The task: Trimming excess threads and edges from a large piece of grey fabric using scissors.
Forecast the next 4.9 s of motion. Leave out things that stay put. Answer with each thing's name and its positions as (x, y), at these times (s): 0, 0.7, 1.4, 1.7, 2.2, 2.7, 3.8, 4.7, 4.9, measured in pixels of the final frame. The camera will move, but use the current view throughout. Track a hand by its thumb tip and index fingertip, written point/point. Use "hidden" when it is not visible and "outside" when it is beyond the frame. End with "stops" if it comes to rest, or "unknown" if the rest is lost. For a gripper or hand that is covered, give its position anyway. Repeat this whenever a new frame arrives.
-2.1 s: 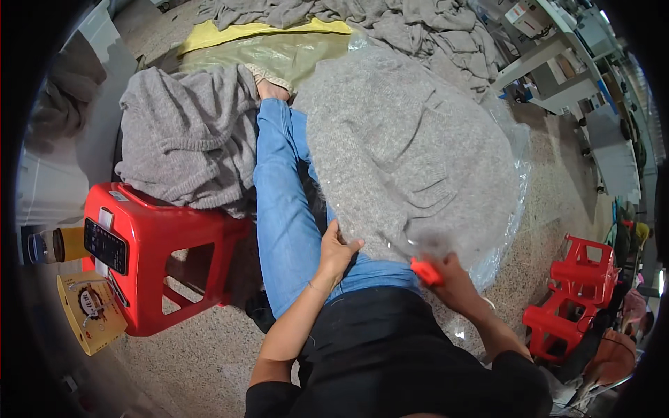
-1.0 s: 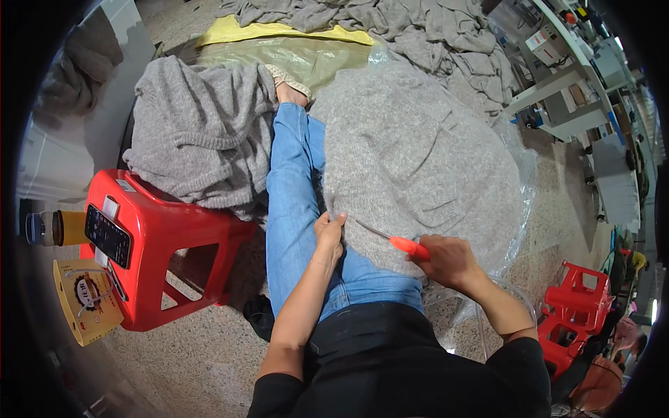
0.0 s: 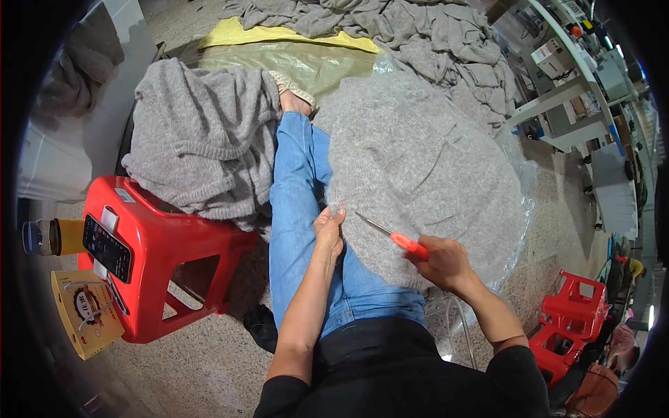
orange air blow gun with metal nozzle: (408, 245) (444, 242) (413, 254) (425, 257) (449, 271) (471, 168) (432, 293) (439, 251) (456, 230)
grey knit sweater: (397, 188) (397, 190) (291, 199) (312, 196) (323, 225) (367, 205) (336, 188) (322, 185) (280, 144)
left hand: (346, 209)/(344, 198) (404, 283)/(416, 273) (189, 265)/(168, 257) (338, 261)/(338, 254) (338, 299)/(326, 274) (290, 149)/(301, 165) (346, 232)/(338, 227) (278, 165)/(269, 158) (171, 26)/(171, 37)
right hand: (406, 257)/(425, 255) (440, 250)/(446, 232) (413, 271)/(423, 235) (414, 276)/(425, 241) (441, 279)/(441, 268) (476, 192)/(476, 173) (433, 307)/(448, 299) (433, 257)/(443, 256) (444, 240)/(451, 236)

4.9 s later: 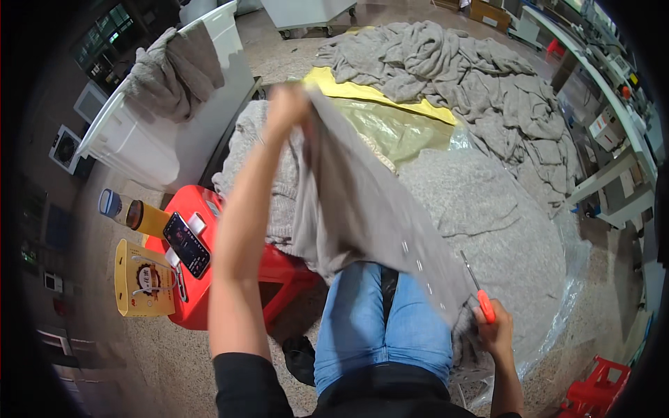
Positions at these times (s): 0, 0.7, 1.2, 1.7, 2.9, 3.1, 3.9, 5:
orange air blow gun with metal nozzle: (485, 304) (497, 275) (471, 261) (492, 299) (451, 346) (444, 342) (445, 328) (439, 299)
grey knit sweater: (361, 204) (251, 110) (284, 171) stops
grey knit sweater: (486, 225) (486, 225) (486, 225) (488, 230) (455, 278) (454, 271) (457, 271) (450, 263)
left hand: (290, 99)/(289, 107) (204, 164)/(197, 146) (451, 278)/(452, 273) (456, 230)/(462, 232) (406, 337)/(407, 322) (405, 333)/(405, 317) (403, 309)/(407, 297) (398, 260)/(400, 254)
right hand: (474, 310)/(481, 308) (492, 281)/(500, 268) (474, 270)/(483, 258) (490, 303)/(499, 288) (450, 360)/(465, 355) (445, 353)/(462, 349) (443, 341)/(457, 337) (436, 307)/(453, 308)

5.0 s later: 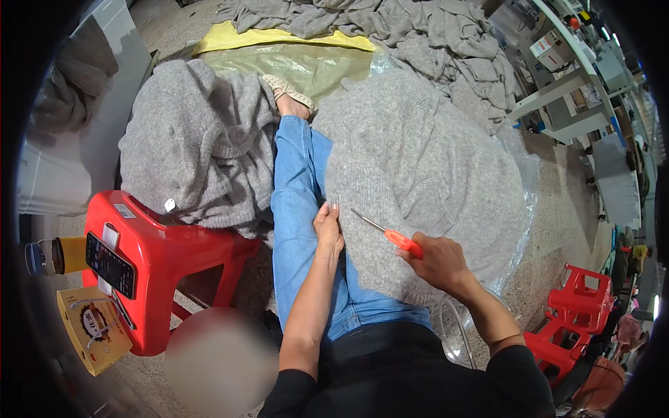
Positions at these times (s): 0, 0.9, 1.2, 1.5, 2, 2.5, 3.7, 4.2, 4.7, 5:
orange air blow gun with metal nozzle: (401, 241) (416, 261) (415, 284) (416, 291) (430, 297) (422, 309) (452, 268) (428, 248) (425, 241) (494, 331)
grey knit sweater: (397, 193) (402, 196) (399, 198) (406, 198) (409, 201) (406, 202) (352, 233) (342, 199) (348, 228) (317, 341)
left hand: (337, 203)/(338, 196) (338, 216)/(342, 209) (358, 258)/(356, 240) (363, 266)/(363, 249) (368, 271)/(365, 254) (363, 272)/(360, 256) (168, 328)/(171, 306) (369, 272)/(358, 262) (346, 348)/(335, 341) outside/(146, 416)
right hand: (400, 253)/(421, 250) (416, 275)/(432, 268) (415, 298)/(433, 291) (415, 304)/(431, 295) (423, 314)/(436, 303) (419, 323)/(431, 311) (447, 272)/(456, 248) (419, 256)/(432, 226) (422, 251)/(423, 231) (470, 341)/(462, 324)

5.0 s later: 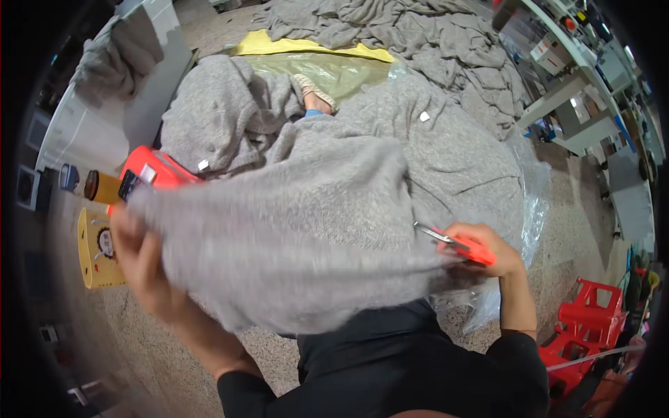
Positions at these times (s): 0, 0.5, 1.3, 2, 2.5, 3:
orange air blow gun with metal nozzle: (471, 250) (427, 218) (388, 256) (393, 281) (426, 225) (446, 201)
grey knit sweater: (308, 235) (348, 195) (354, 189) (333, 205) (344, 194) (289, 119)
left hand: (162, 230)/(145, 215) (288, 213)/(287, 213) (306, 212)/(299, 216) (233, 200)/(239, 203) (296, 241)/(290, 220) (164, 35)/(172, 33)
right hand: (449, 260)/(439, 239) (420, 229)/(428, 203) (388, 268)/(407, 259) (394, 288)/(411, 277) (414, 231)/(421, 221) (431, 202)/(436, 199)

